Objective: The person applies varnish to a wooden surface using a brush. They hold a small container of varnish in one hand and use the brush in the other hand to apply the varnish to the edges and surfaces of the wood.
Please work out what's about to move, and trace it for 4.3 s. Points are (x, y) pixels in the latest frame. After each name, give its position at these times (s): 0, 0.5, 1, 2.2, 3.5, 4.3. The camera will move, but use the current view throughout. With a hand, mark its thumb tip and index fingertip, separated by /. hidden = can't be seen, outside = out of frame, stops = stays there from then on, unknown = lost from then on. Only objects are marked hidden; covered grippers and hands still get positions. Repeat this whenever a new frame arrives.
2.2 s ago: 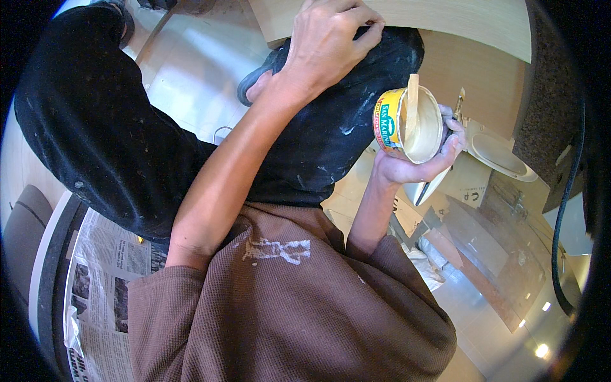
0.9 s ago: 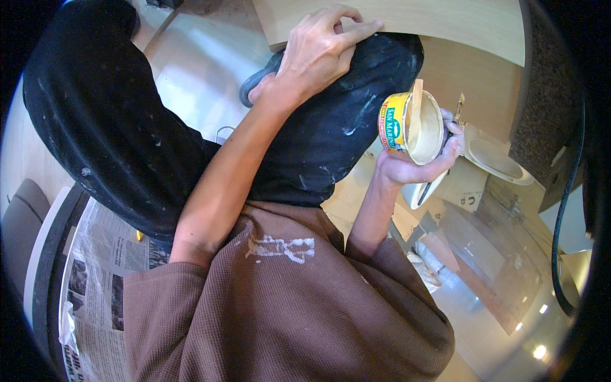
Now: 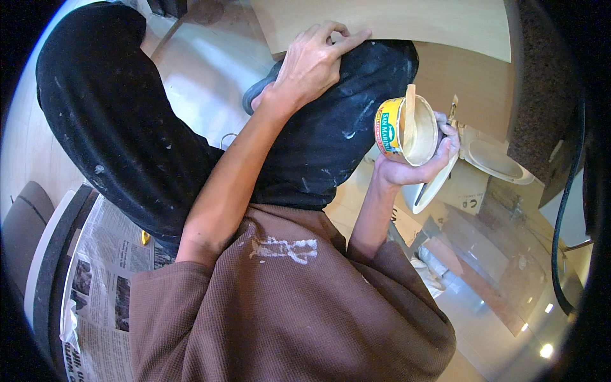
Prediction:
small yellow varnish can with stir stick: (407, 130) (402, 125) (385, 116) (294, 96) (286, 92) (292, 92)
thin black-handled paintbrush: (444, 143) (435, 145) (420, 137) (434, 154) (365, 154) (383, 115)
left hand: (340, 46)/(356, 37) (334, 44)/(335, 36) (345, 71)/(380, 85) (260, 50)/(306, 50) (234, 48)/(286, 33) (239, 44)/(294, 36)
right hand: (451, 144)/(446, 123) (446, 139)/(440, 121) (427, 126)/(422, 109) (442, 140)/(442, 127) (334, 140)/(330, 127) (408, 109)/(382, 104)

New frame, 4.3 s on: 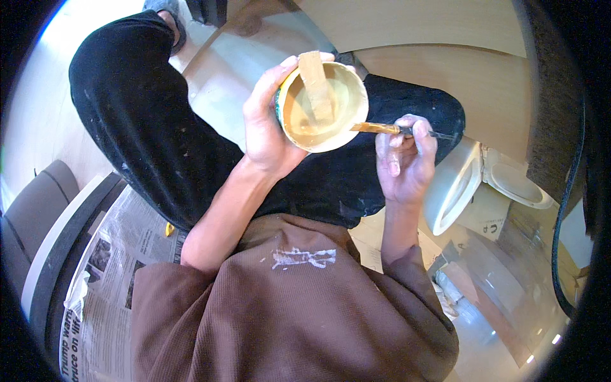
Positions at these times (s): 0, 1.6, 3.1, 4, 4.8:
small yellow varnish can with stir stick: (322, 106) (311, 93) (286, 85) (274, 83) (272, 87)
thin black-handled paintbrush: (403, 131) (510, 63) (498, 100) (443, 107) (432, 98)
left hand: (277, 60)/(325, 55) (283, 57)/(324, 55) (235, 51)/(311, 33) (251, 54)/(302, 39) (241, 56)/(295, 40)
right hand: (426, 127)/(402, 121) (493, 50)/(501, 52) (504, 66)/(516, 67) (440, 106)/(441, 91) (429, 95)/(433, 83)

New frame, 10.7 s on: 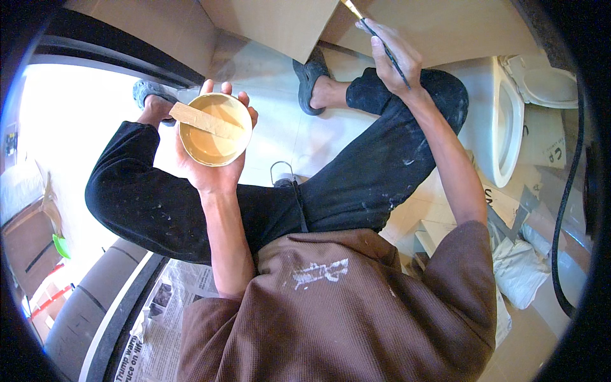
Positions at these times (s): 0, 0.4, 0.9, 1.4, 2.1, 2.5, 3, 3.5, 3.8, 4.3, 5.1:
small yellow varnish can with stir stick: (215, 129) (215, 129) (214, 130) (221, 128) (220, 128) (220, 128) (220, 129) (220, 128) (220, 128) (220, 129) (229, 123)
thin black-handled paintbrush: (380, 40) (377, 41) (379, 41) (376, 36) (372, 41) (368, 48) (367, 44) (366, 47) (362, 50) (374, 50) (369, 39)
right hand: (374, 39)/(367, 23) (373, 40)/(366, 26) (377, 42)/(370, 26) (373, 36)/(367, 18) (367, 42)/(361, 24) (364, 45)/(358, 28) (363, 44)/(358, 25) (360, 48)/(355, 30) (359, 51)/(353, 33) (372, 49)/(367, 34) (377, 39)/(369, 32)

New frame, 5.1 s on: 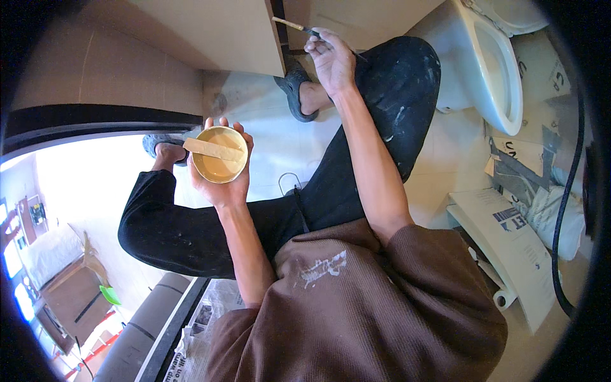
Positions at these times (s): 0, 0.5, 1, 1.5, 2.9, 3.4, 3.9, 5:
small yellow varnish can with stir stick: (220, 154) (220, 154) (218, 155) (219, 154) hidden (220, 156) (221, 154) (229, 145)
thin black-handled paintbrush: (318, 35) (313, 31) (326, 31) (328, 27) (332, 22) (322, 18) (338, 19) (271, 150)
right hand: (325, 33)/(316, 30) (319, 27)/(311, 25) (326, 24)/(320, 23) (327, 21)/(320, 20) (337, 17)/(329, 14) (330, 14)/(323, 11) (350, 17)/(343, 15) (265, 147)/(261, 142)

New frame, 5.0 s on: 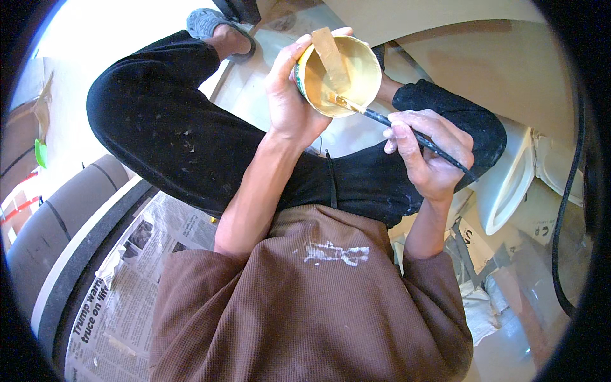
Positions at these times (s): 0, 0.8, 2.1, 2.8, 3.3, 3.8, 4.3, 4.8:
small yellow varnish can with stir stick: (339, 76) (345, 77) (314, 74) (280, 53) (235, 50) (223, 54) stops
thin black-handled paintbrush: (401, 130) (412, 121) (471, 103) (424, 70) (415, 57) (416, 53) (418, 54) (423, 53)
left hand: (296, 37)/(346, 32) (299, 37)/(349, 33) (277, 45)/(327, 33) (239, 17)/(313, 6) (184, 27)/outside (179, 39)/(246, 1) (169, 39)/outside (170, 37)/outside
right hand: (398, 122)/(396, 114) (417, 114)/(407, 107) (492, 145)/(485, 123) (432, 86)/(429, 80) (420, 66)/(417, 59) (422, 64)/(418, 58) (424, 63)/(421, 60) (428, 61)/(424, 58)

